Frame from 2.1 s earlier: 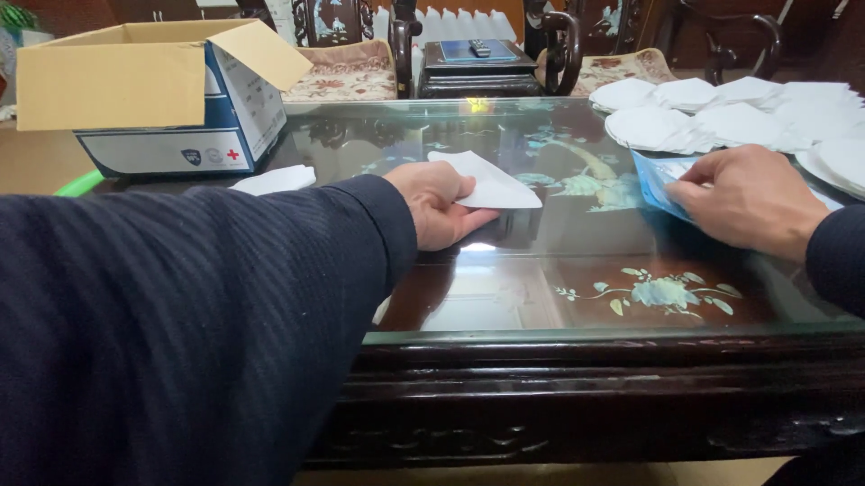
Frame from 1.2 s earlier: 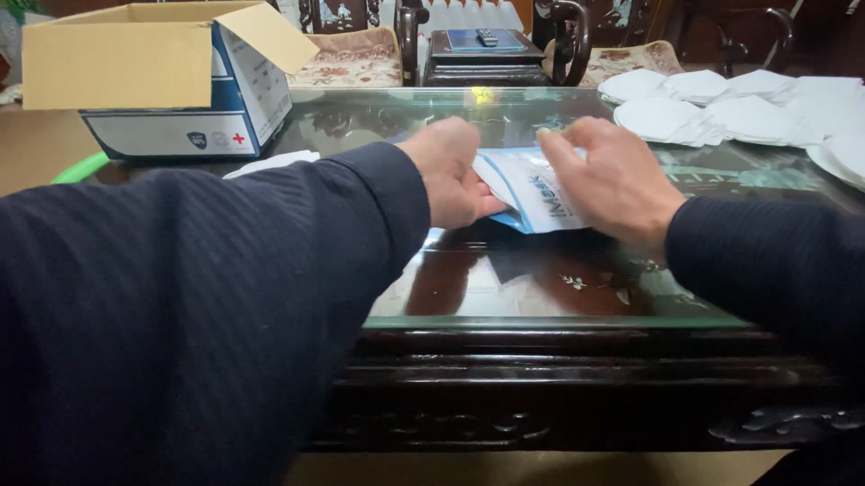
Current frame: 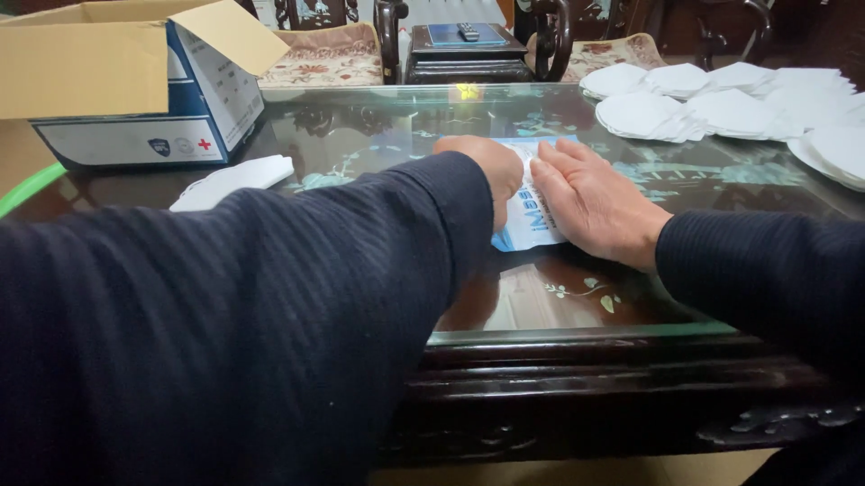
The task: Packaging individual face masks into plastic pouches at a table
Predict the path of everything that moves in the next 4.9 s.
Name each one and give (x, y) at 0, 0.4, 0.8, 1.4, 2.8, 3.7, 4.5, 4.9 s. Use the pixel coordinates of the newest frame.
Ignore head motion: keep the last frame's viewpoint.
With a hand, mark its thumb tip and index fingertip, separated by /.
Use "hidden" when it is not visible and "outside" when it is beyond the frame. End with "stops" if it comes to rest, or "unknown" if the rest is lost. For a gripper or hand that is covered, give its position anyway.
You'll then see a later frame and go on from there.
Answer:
blue and white plastic pouch: (534, 200) (530, 199) (527, 194) (696, 182) (682, 229) hidden hidden (669, 174)
white folded face mask: (236, 180) (236, 180) (236, 180) (236, 180) (487, 139) (480, 133) (486, 171) (487, 168)
left hand: (498, 229)/(491, 211) (494, 199)/(485, 207) (423, 184)/(410, 189) (399, 176)/(404, 171) (449, 106)/(449, 129) (473, 175)/(462, 180) (470, 168)/(471, 172) (472, 172)/(478, 175)
right hand: (532, 161)/(527, 165) (525, 170)/(529, 187) (516, 183)/(542, 166) (700, 169)/(724, 202) (502, 120)/(497, 121) (506, 173)/(499, 177) (576, 117)/(592, 116) (649, 179)/(687, 165)

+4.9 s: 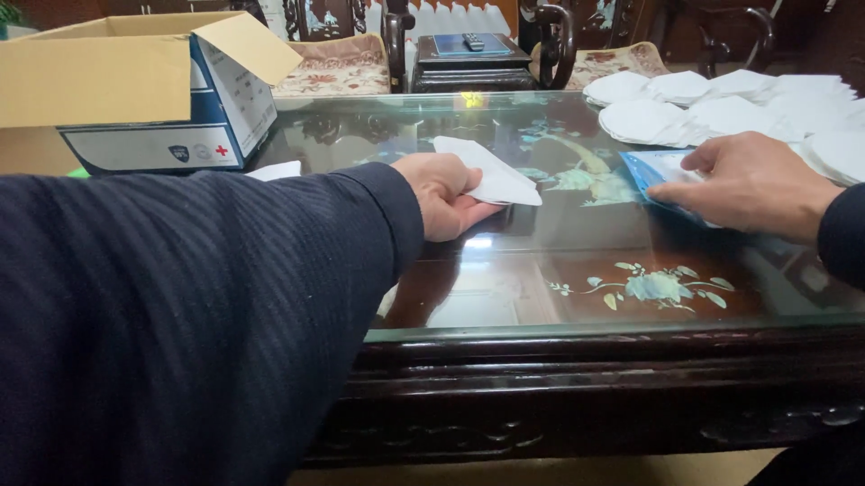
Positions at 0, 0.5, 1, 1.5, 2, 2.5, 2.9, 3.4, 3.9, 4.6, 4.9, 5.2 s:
blue and white plastic pouch: (669, 178) (596, 170) (537, 196) (551, 199) (550, 199) (541, 204) (529, 203) (674, 186) (696, 187) (721, 145) stops
white folded face mask: (492, 173) (553, 177) (494, 204) hidden hidden hidden hidden hidden hidden hidden hidden hidden
white folded face mask: (276, 170) (276, 170) (276, 170) (276, 170) (276, 170) (276, 170) (276, 170) (276, 170) (276, 170) (403, 89) (501, 154) (492, 155)
left hand: (477, 178)/(483, 180) (538, 175)/(541, 179) (477, 146)/(499, 167) (570, 146)/(546, 169) (560, 173)/(525, 174) (510, 214)/(498, 207) (438, 181)/(434, 183) (430, 190)/(439, 186) (276, 174)/(256, 168) (366, 98)/(363, 103) (480, 147)/(478, 170) (486, 175)/(478, 188)
right hand: (651, 183)/(688, 170) (624, 147)/(619, 167) (538, 134)/(542, 157) (555, 148)/(544, 168) (553, 154)/(541, 178) (545, 170)/(536, 156) (524, 192)/(538, 178) (686, 178)/(711, 203) (701, 173)/(718, 206) (662, 89)/(642, 121) (498, 162)/(507, 171) (496, 182)/(503, 186)

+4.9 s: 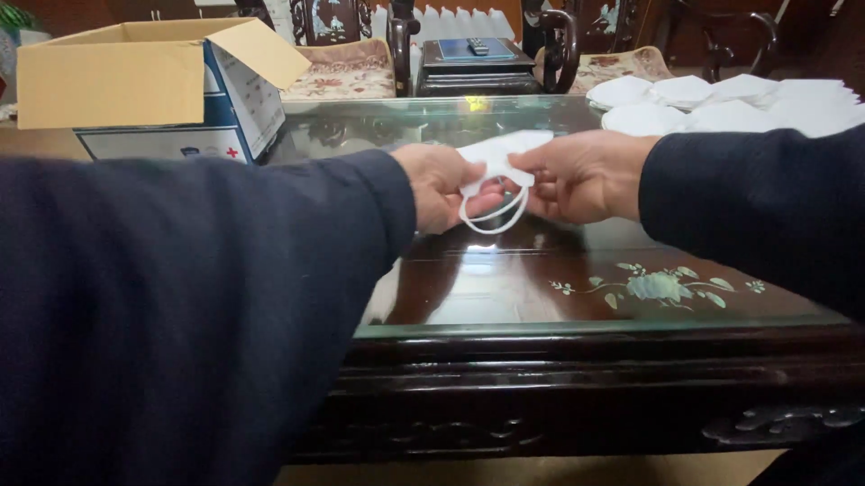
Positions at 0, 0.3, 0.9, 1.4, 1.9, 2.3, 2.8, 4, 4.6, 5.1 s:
blue and white plastic pouch: (717, 147) (717, 147) (717, 147) (717, 147) (717, 147) (661, 179) (559, 168) (558, 206) (552, 207) (534, 189)
white folded face mask: (503, 155) (495, 156) (493, 136) (487, 182) (487, 183) (486, 181) (534, 177) hidden hidden hidden
left hand: (482, 149)/(481, 172) (489, 176)/(481, 189) (483, 182)/(486, 191) (436, 133)/(476, 166) (472, 178)/(479, 182) (470, 180)/(479, 178) (526, 166)/(510, 169) (537, 195)/(524, 190) (497, 226)/(494, 221) (510, 175)/(476, 171)
right hand: (501, 163)/(509, 173) (499, 183)/(505, 188) (512, 183)/(505, 183) (511, 178)/(517, 178) (646, 166)/(679, 162) (672, 179)/(679, 195) (591, 144)/(584, 169) (554, 159)/(557, 154) (552, 169)/(546, 161) (543, 163)/(543, 163)

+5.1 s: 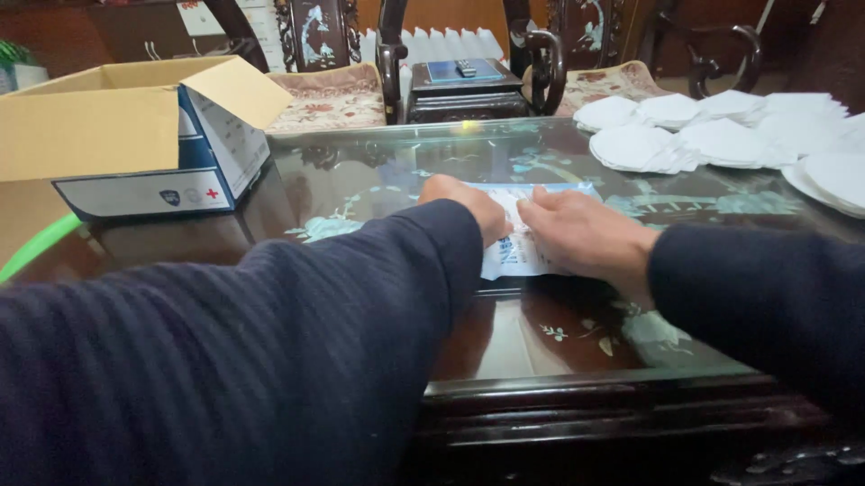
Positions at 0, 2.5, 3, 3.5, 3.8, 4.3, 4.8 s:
stack of white face masks: (828, 182) hidden (534, 171) (237, 229) stops
white folded face mask: hidden hidden hidden hidden (248, 200) (461, 126) (504, 102)
left hand: (497, 213)/(463, 207) (324, 257)/(328, 250) (524, 164)/(514, 177) (223, 248)/(207, 230) (241, 229)/(205, 221) (415, 119)/(412, 143) (449, 93)/(468, 120)

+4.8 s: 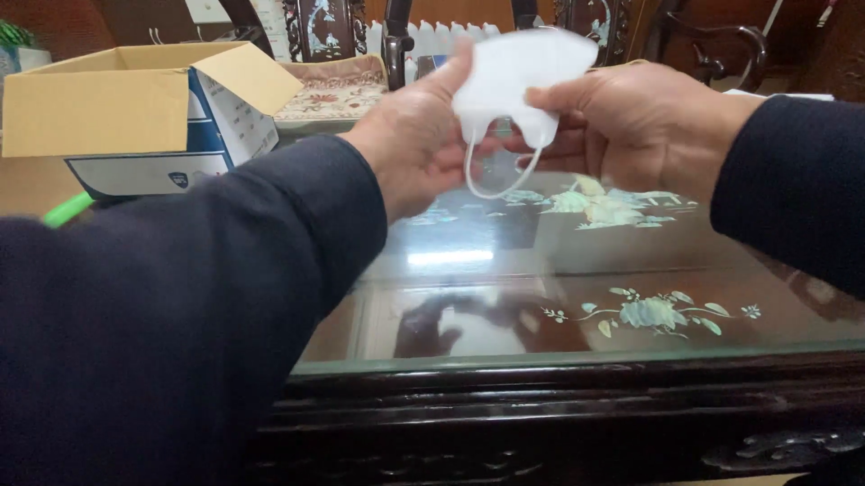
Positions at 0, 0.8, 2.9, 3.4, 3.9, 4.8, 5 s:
white folded face mask: (520, 81) (488, 175) (486, 201) (488, 201) (528, 188) hidden hidden
blue and white plastic pouch: hidden hidden (774, 199) (736, 198) (568, 224) (541, 239) (545, 245)
left hand: (469, 72)/(485, 98) (480, 198)/(481, 206) (470, 198)/(464, 203) (471, 199)/(480, 202) (516, 175)/(507, 176) (555, 183)/(549, 201) (571, 181)/(557, 194)
right hand: (525, 104)/(520, 107) (505, 193)/(504, 197) (781, 198)/(795, 206) (731, 206)/(751, 220) (579, 186)/(574, 202) (550, 177)/(548, 205) (556, 179)/(561, 217)

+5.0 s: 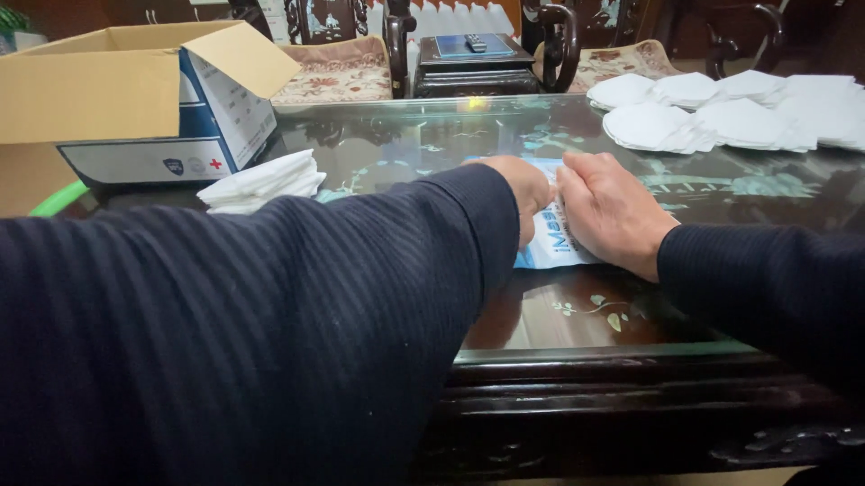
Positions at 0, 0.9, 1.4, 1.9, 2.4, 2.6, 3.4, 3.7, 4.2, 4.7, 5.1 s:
blue and white plastic pouch: (551, 232) (543, 222) (621, 209) (719, 204) (728, 204) (764, 161) stops
white folded face mask: hidden hidden hidden hidden (267, 166) (271, 129) (497, 181) (491, 169) (498, 168) (495, 161) (481, 190)
left hand: (579, 165)/(565, 179) (471, 163)/(464, 159) (420, 206)/(430, 197) (232, 150)/(217, 185) (255, 197)/(221, 164) (250, 129)/(243, 132) (483, 185)/(473, 194) (489, 196)/(478, 200) (476, 187)/(468, 187) (468, 181)/(463, 171) (467, 173)/(470, 169)
right hand: (564, 163)/(568, 203) (534, 183)/(543, 208) (591, 198)/(610, 225) (689, 194)/(692, 187) (688, 194)/(689, 212) (697, 167)/(740, 141) (508, 195)/(507, 193) (508, 188)/(510, 193) (515, 189)/(508, 192) (527, 187)/(516, 193) (499, 190)/(497, 195)

